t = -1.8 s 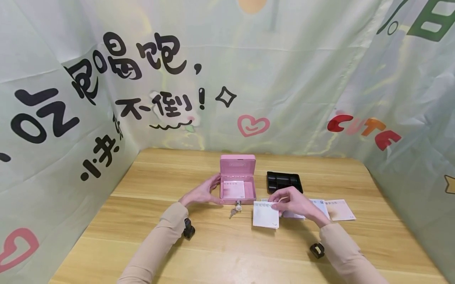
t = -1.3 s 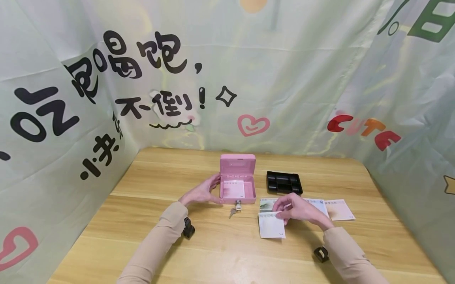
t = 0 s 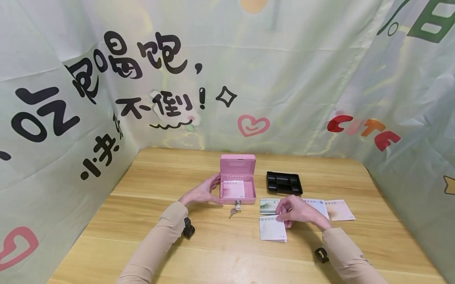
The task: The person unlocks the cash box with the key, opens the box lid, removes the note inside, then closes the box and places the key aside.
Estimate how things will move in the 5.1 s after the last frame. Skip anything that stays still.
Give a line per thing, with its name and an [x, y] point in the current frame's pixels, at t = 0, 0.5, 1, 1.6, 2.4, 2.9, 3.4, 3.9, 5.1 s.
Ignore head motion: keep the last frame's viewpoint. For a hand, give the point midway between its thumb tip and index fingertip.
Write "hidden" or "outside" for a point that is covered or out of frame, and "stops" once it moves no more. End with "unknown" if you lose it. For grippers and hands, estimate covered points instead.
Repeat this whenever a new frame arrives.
right hand: [281, 220] [284, 215] [276, 199] [252, 183] [237, 187] [236, 188] [237, 188] stops

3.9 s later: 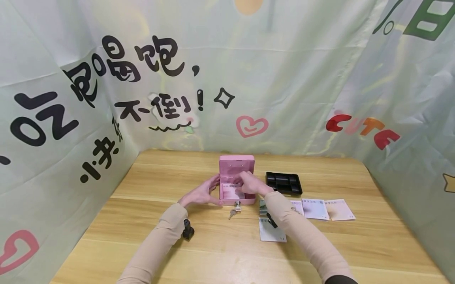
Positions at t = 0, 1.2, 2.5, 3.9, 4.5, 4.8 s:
pink paper note: [233, 192] [234, 191] [256, 187] [296, 220] [301, 229] [301, 230]
right hand: [237, 189] [237, 186] [265, 182] [303, 211] [307, 219] [306, 221]

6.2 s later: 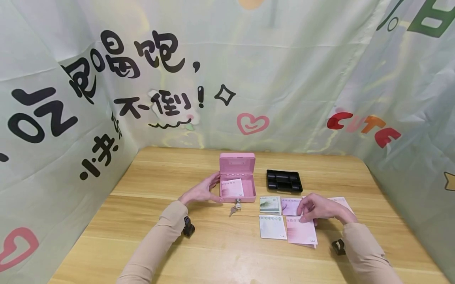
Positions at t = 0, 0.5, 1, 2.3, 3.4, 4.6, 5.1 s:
pink paper note: [232, 188] [232, 188] [232, 188] [232, 188] [231, 189] [237, 183] [248, 181]
right hand: [306, 221] [302, 199] [263, 181] [237, 189] [238, 186] [243, 176] [256, 173]

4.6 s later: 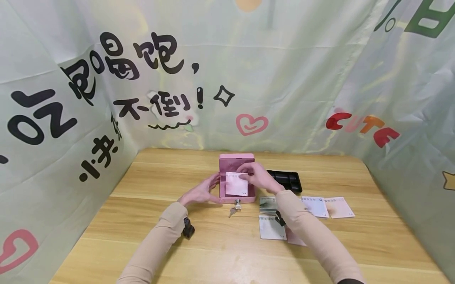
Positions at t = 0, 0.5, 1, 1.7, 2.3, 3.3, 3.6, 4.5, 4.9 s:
pink paper note: [237, 184] [247, 181] [266, 191] [299, 202] [326, 215] [330, 230] [329, 231] [325, 236] [325, 236]
right hand: [242, 176] [255, 173] [277, 183] [310, 194] [334, 205] [335, 221] [335, 222] [339, 217] [332, 199]

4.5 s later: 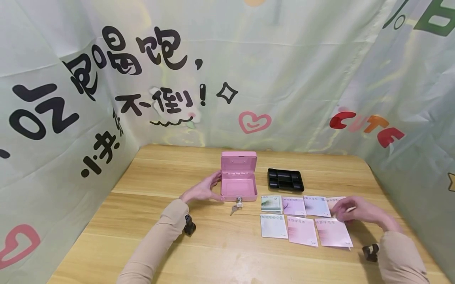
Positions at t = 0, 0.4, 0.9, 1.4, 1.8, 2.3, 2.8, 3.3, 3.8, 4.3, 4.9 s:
black plastic coin tray: [286, 180] [286, 180] [286, 180] [286, 180] [286, 180] [286, 180] [286, 180] [287, 180] [284, 180] [276, 182] [259, 182]
right hand: [342, 217] [334, 199] [305, 177] [288, 179] [286, 181] [286, 183] [287, 183] [287, 182] [284, 183] [276, 185] [258, 186]

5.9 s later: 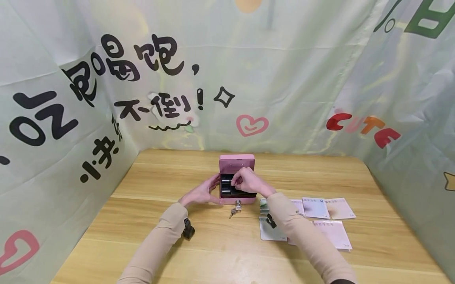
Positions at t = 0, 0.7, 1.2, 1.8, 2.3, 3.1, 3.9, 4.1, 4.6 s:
left hand: [227, 188] [227, 188] [226, 189] [226, 188] [223, 182] [226, 175] [226, 192] [226, 196] [227, 189]
right hand: [239, 187] [239, 188] [240, 189] [236, 187] [249, 171] [255, 164] [258, 186] [258, 191] [259, 194]

